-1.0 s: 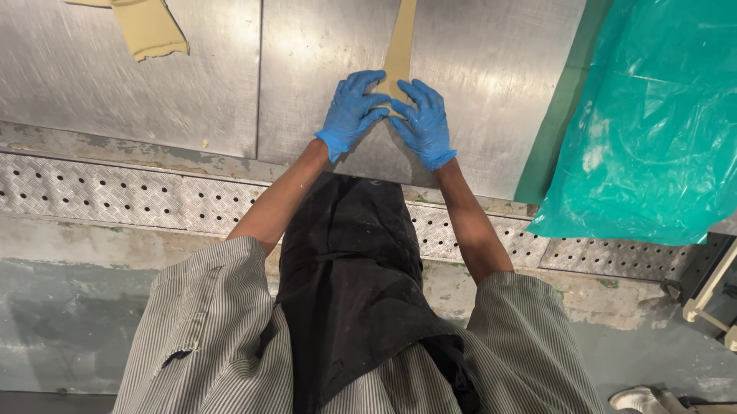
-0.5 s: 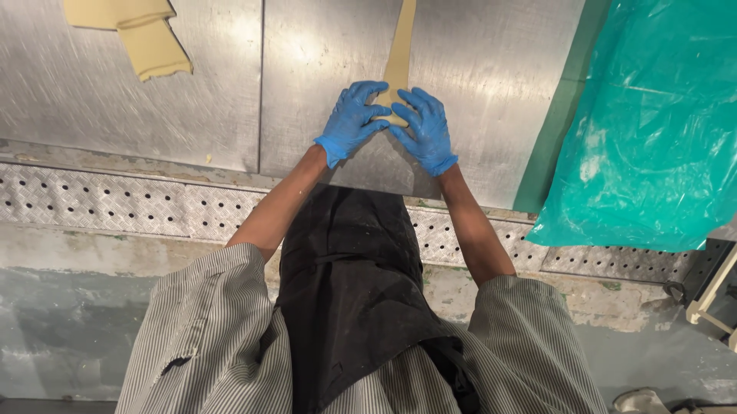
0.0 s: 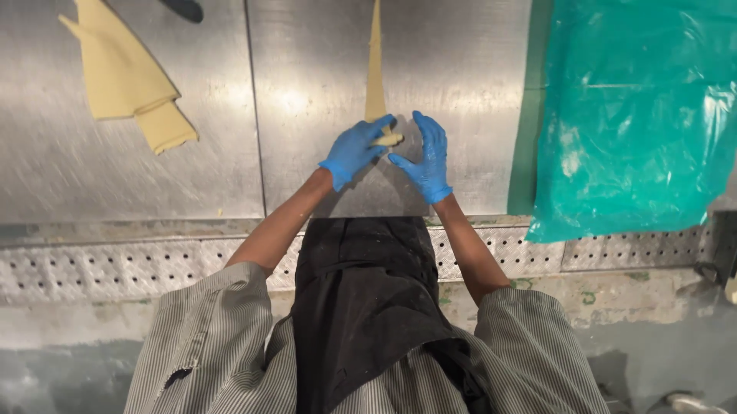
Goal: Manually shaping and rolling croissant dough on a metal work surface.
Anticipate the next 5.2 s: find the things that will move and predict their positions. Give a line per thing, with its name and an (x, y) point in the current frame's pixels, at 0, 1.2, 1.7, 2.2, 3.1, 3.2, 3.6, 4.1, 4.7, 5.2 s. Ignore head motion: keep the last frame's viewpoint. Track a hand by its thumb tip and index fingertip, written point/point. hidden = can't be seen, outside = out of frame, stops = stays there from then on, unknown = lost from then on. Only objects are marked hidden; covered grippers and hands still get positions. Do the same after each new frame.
pale yellow croissant dough piece: (377, 113) (486, 203) (486, 203) (504, 210) (514, 209) (512, 204) (513, 206) (516, 212) (531, 213) (531, 217)
left hand: (383, 149)/(391, 118) (466, 206)/(478, 168) (471, 212)/(484, 175) (484, 214)/(500, 176) (497, 220)/(513, 181) (497, 219)/(513, 180) (497, 216)/(510, 180) (498, 223)/(512, 185) (510, 226)/(525, 186) (510, 231)/(522, 191)
right hand: (387, 154)/(413, 115) (496, 222)/(505, 138) (498, 222)/(508, 143) (517, 226)/(532, 149) (529, 229)/(559, 150) (523, 226)/(554, 148) (524, 228)/(559, 151) (527, 233)/(561, 156) (542, 234)/(579, 159) (543, 243)/(581, 167)

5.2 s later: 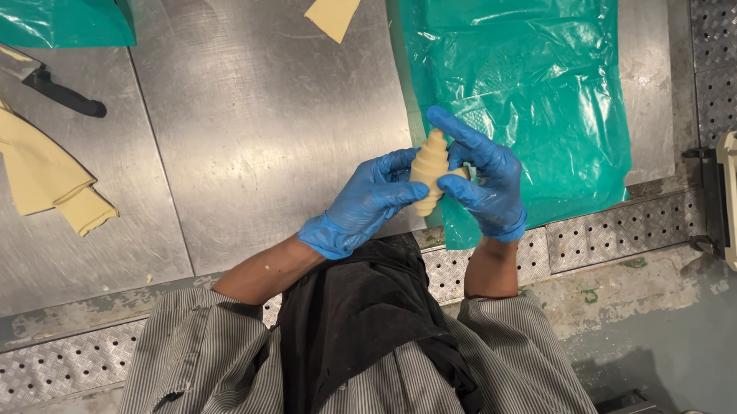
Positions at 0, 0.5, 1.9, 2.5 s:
pale yellow croissant dough piece: (431, 170) (431, 164) (427, 163) (429, 154)
left hand: (418, 186)/(429, 156) (415, 180)/(428, 152) (425, 185)/(430, 148) (419, 177)/(423, 142)
right hand: (436, 184)/(448, 118) (441, 180)/(456, 111) (443, 168)/(465, 107) (445, 161)/(468, 108)

